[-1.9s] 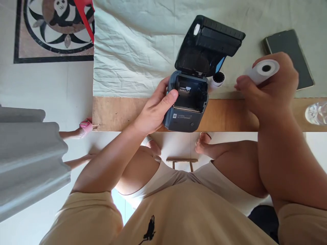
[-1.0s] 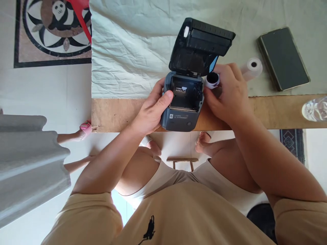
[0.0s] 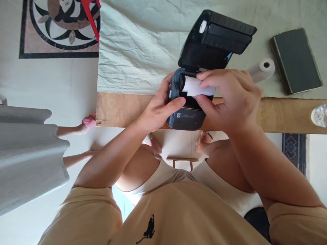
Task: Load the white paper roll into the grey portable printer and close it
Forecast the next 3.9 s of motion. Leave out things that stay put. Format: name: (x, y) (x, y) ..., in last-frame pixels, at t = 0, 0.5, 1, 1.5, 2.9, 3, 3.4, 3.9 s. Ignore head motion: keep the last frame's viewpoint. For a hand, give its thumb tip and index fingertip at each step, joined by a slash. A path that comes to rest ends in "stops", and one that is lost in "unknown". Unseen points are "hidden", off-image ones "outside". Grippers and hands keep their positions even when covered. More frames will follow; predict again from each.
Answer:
thin white paper roll with wide black core: (198, 86) (190, 101) (194, 114) (190, 114) (195, 95) (195, 95) (195, 96) (294, 58)
left hand: (184, 99)/(184, 76) (188, 108)/(185, 77) (187, 112)/(185, 82) (183, 86)/(188, 79) (180, 80)/(188, 89) (181, 81)/(189, 89) (183, 85)/(190, 90) (179, 79)/(190, 88)
right hand: (199, 91)/(200, 89) (202, 110)/(204, 107) (229, 90)/(223, 74) (198, 105)/(202, 72) (242, 64)/(238, 70) (214, 77)/(218, 82) (194, 100)/(198, 95) (296, 61)/(258, 47)

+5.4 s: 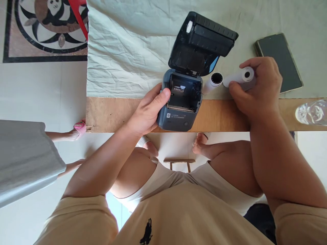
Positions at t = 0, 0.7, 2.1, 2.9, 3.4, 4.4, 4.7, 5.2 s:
white paper roll with narrow core: (241, 78) (241, 78) (183, 103) (182, 115) (182, 116) (183, 112) (180, 112) (183, 100)
left hand: (169, 82)/(181, 91) (169, 85)/(179, 93) (179, 111)/(171, 74) (175, 96)/(175, 91) (176, 96)/(177, 87) (152, 77)/(178, 86) (156, 80)/(171, 90) (162, 80)/(175, 96)
right hand: (232, 88)/(236, 70) (218, 96)/(235, 69) unknown

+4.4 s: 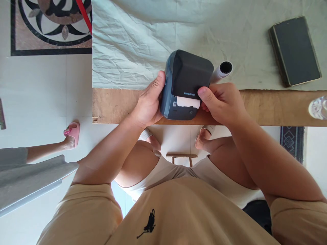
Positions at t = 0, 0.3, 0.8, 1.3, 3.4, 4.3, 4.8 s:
thin white paper roll with wide black core: (222, 71) (222, 71) (222, 71) hidden hidden (189, 93) (188, 99)
white paper roll with narrow core: (188, 103) (185, 103) (189, 89) (192, 92) hidden (256, 62) (256, 62)
left hand: (157, 65)/(184, 75) (162, 68)/(176, 79) (168, 68)/(181, 85) (176, 76)/(186, 89) (177, 75)/(185, 80) (182, 107)/(175, 60) (181, 104)/(179, 64)
right hand: (198, 89)/(206, 105) (190, 97)/(208, 108) (243, 58)/(219, 84) (194, 97)/(192, 86) unknown

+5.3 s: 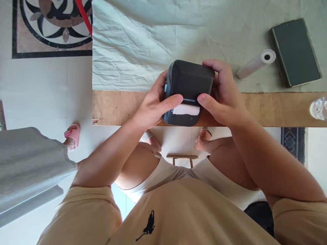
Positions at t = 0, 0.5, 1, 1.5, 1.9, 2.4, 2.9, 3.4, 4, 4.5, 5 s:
thin white paper roll with wide black core: (186, 110) (186, 109) (186, 108) (186, 108) (184, 106) (180, 106) (189, 91) (194, 95) (256, 61) (227, 68) (225, 68)
left hand: (180, 97)/(181, 74) (183, 91)/(183, 77) (183, 90)/(183, 77) (181, 90)/(183, 77) (165, 70)/(181, 64) (158, 68)/(178, 82) (176, 77)/(187, 85) (182, 85)/(188, 93) (178, 76)/(188, 85) (173, 74)/(184, 87) (175, 73)/(188, 85)
right hand: (196, 100)/(200, 67) (195, 103)/(199, 67) (193, 102)/(198, 66) (193, 103)/(199, 67) (194, 103)/(201, 63) (189, 113)/(198, 65) (246, 60)/(249, 74) (193, 100)/(198, 91) (230, 69)/(242, 66) (214, 82)/(223, 61) (243, 74)/(268, 39)

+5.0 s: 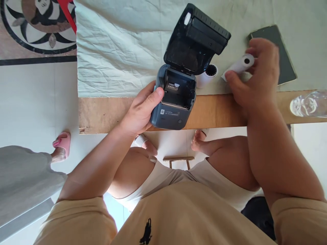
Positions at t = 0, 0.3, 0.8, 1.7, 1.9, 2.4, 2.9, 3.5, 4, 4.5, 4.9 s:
white paper roll with narrow core: (239, 67) (233, 71) (217, 78) (172, 100) (172, 98) (175, 114) (173, 114) (172, 110) (172, 100) (176, 97) (271, 49)
left hand: (158, 80)/(174, 91) (155, 79)/(175, 87) (165, 85)/(173, 86) (160, 97)/(163, 75) (170, 111)/(158, 64) (170, 111)/(159, 67) (167, 88)/(171, 90) (139, 71)/(167, 84) (152, 75)/(170, 81) (159, 85)/(171, 91) (161, 84)/(172, 90)
right hand: (228, 77)/(247, 45) (225, 82)/(229, 54) unknown

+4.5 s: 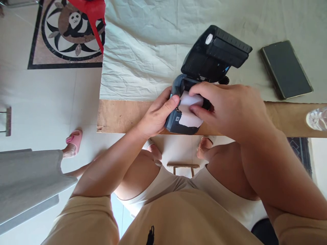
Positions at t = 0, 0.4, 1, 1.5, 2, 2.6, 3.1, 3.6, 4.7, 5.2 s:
thin white paper roll with wide black core: (224, 80) (224, 80) (224, 80) (218, 85) (219, 87) (220, 89) (244, 84) (197, 93) (187, 118) (187, 117)
white paper roll with narrow core: (192, 103) (287, 64) (249, 74) (253, 70) stops
left hand: (177, 91)/(186, 97) (178, 90)/(187, 97) (177, 89)/(191, 92) (176, 89)/(190, 92) (177, 90)/(186, 96) (178, 90)/(188, 92) (180, 91)/(183, 91) (181, 104)/(185, 94) (185, 109)/(182, 91) (173, 86)/(186, 82)
right hand: (193, 105)/(193, 99) (267, 70)/(260, 69) (235, 85)/(246, 69) (211, 94)/(214, 80) unknown

